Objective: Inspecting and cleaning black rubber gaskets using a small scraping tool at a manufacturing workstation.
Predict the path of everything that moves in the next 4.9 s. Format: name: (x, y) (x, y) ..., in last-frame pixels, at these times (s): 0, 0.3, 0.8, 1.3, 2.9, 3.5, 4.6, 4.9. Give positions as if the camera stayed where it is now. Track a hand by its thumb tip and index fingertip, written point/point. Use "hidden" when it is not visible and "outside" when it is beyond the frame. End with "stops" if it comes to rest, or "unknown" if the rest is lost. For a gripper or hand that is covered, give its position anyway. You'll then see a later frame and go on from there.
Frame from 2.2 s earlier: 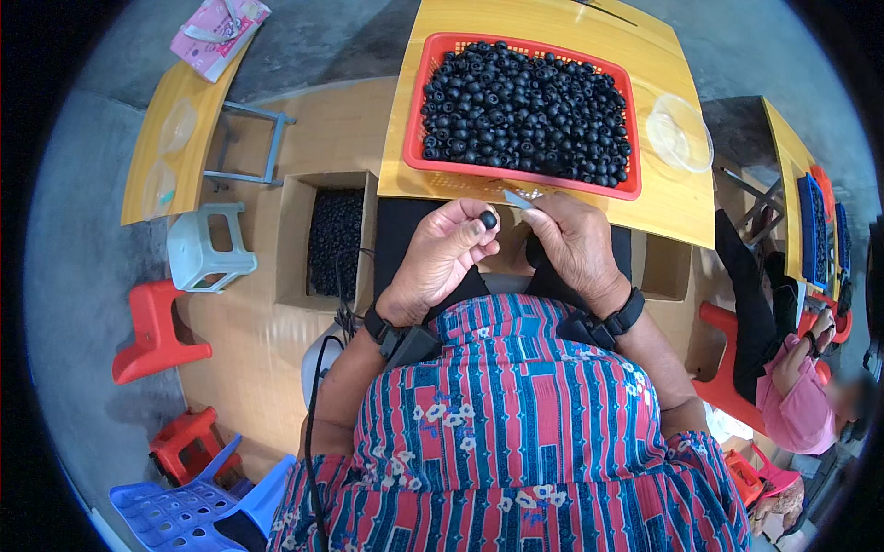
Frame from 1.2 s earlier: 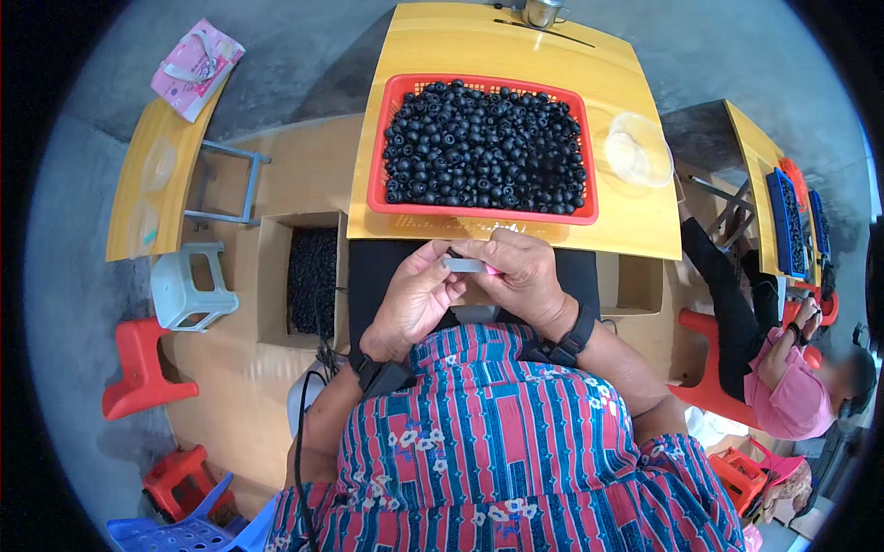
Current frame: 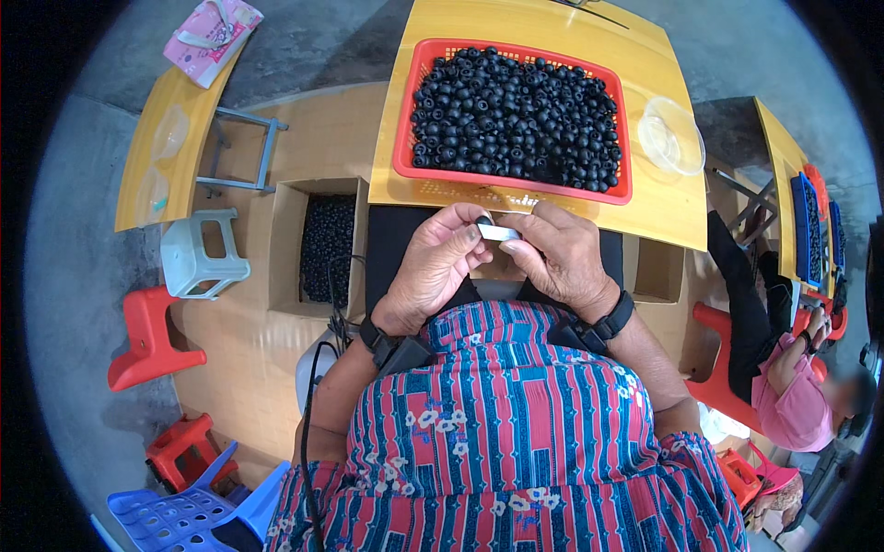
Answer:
small pink-handled scraping knife: (507, 235) (513, 224) (521, 208) (530, 226) (504, 246) (505, 245) (504, 240) (524, 221)
left hand: (473, 228)/(481, 214) (472, 229)/(481, 215) (477, 237)/(486, 226) (485, 240)/(481, 224) (467, 226)/(483, 224) (469, 230)/(484, 222) (472, 239)/(485, 229) (475, 241)/(484, 233)

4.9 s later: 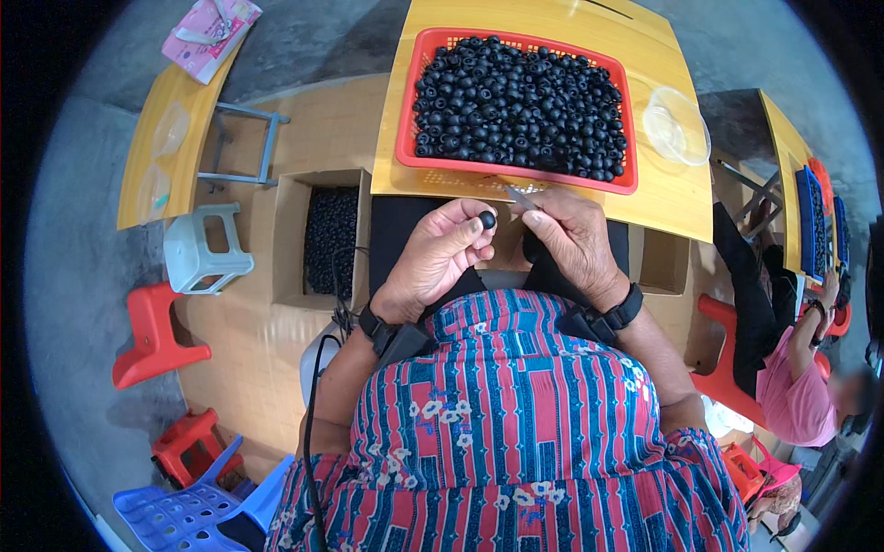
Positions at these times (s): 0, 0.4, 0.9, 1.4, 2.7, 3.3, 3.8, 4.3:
small pink-handled scraping knife: (526, 201) (523, 214) (519, 222) (502, 222) (504, 223) (550, 161) (561, 121) (568, 132)
black rubber gasket: (486, 219) (494, 218) (490, 206) (475, 204) hidden (496, 207) hidden hidden
left hand: (477, 222)/(486, 215) (486, 218)/(498, 209) (479, 214)/(499, 203) (463, 206)/(474, 196) unknown
right hand: (527, 220)/(521, 204) (504, 231)/(498, 201) (508, 228)/(505, 204) (498, 236)/(504, 216) (500, 241)/(509, 219) (551, 176)/(557, 169) (571, 132)/(562, 120) (570, 143)/(563, 133)

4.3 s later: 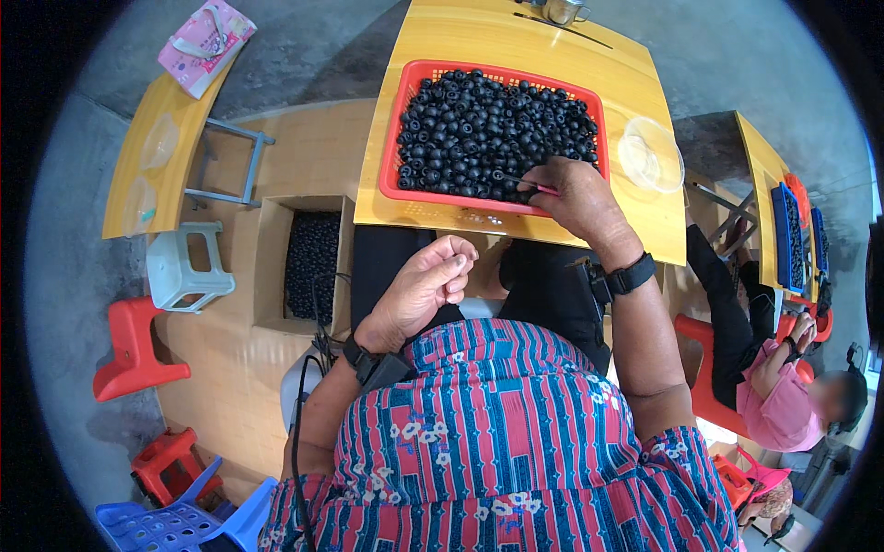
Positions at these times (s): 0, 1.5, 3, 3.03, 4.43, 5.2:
small pink-handled scraping knife: (533, 186) (462, 264) (449, 273) (449, 273) (477, 264) (524, 223)
black rubber gasket: (528, 192) (441, 272) (429, 263) (429, 263) (451, 256) (472, 246)
left hand: (460, 256)/(471, 256) (428, 269)/(448, 257) (419, 265)/(432, 260) (418, 265)/(432, 260) (446, 257)/(457, 249) (460, 248)/(476, 241)
right hand: (535, 196)/(529, 187) (435, 294)/(433, 262) (453, 291)/(456, 271) (453, 290)/(456, 270) (461, 270)/(455, 248) (506, 230)/(501, 209)

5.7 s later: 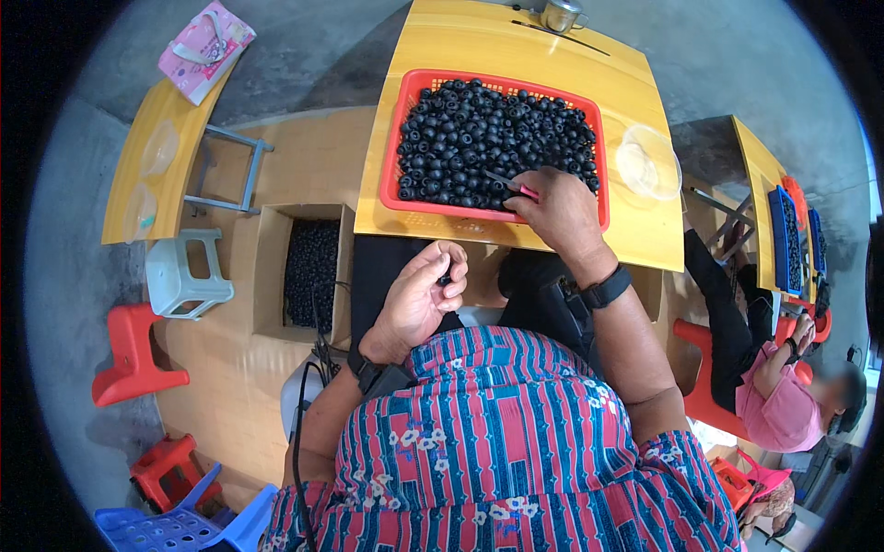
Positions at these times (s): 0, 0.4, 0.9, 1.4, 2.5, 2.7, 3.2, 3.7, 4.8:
small pink-handled scraping knife: (512, 185) (518, 184) (515, 187) (516, 184) (459, 263) (437, 276) (438, 278) (440, 274) (463, 272)
black rubber gasket: hidden hidden hidden (515, 197) (424, 277) (415, 274) (422, 269) (424, 266) (431, 275)
left hand: (443, 257)/(457, 258) (454, 259)/(467, 260) (455, 261)/(468, 265) (451, 260)/(466, 256) (415, 275)/(428, 275) (404, 276)/(418, 273) (412, 273)/(423, 269) (415, 272)/(426, 266) (424, 276)/(431, 269)
right hand: (515, 202)/(521, 193) (525, 200)/(525, 193) (524, 201)/(519, 193) (517, 202)/(511, 190) (443, 283)/(435, 269) (445, 284)/(438, 270) (442, 291)/(442, 272) (445, 286)/(446, 269) (440, 285)/(436, 262)

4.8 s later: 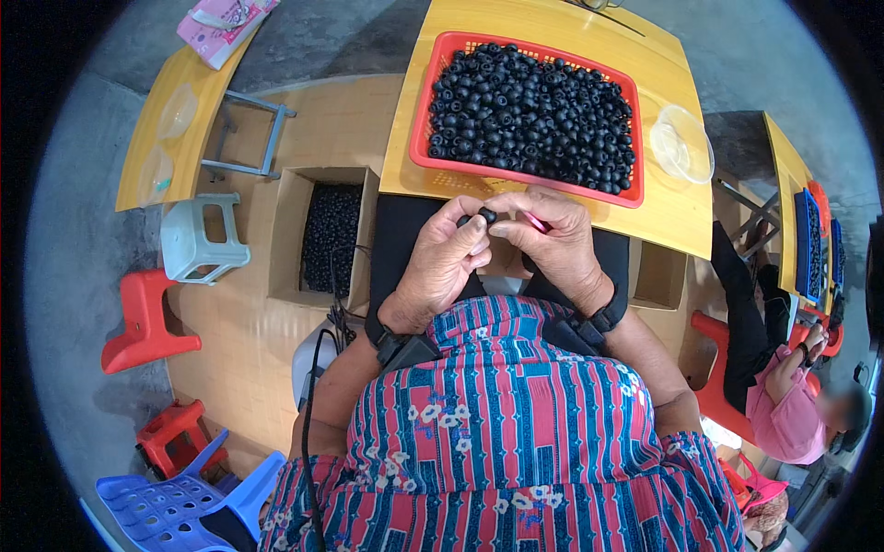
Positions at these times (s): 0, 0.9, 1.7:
small pink-handled scraping knife: (526, 215) (583, 129) (555, 117)
black rubber gasket: (488, 217) (486, 197) (481, 220)
left hand: (479, 217)/(487, 211) (471, 180)/(491, 179) (485, 192)/(495, 191)
right hand: (498, 230)/(494, 202) (577, 136)/(572, 119) (567, 126)/(553, 115)

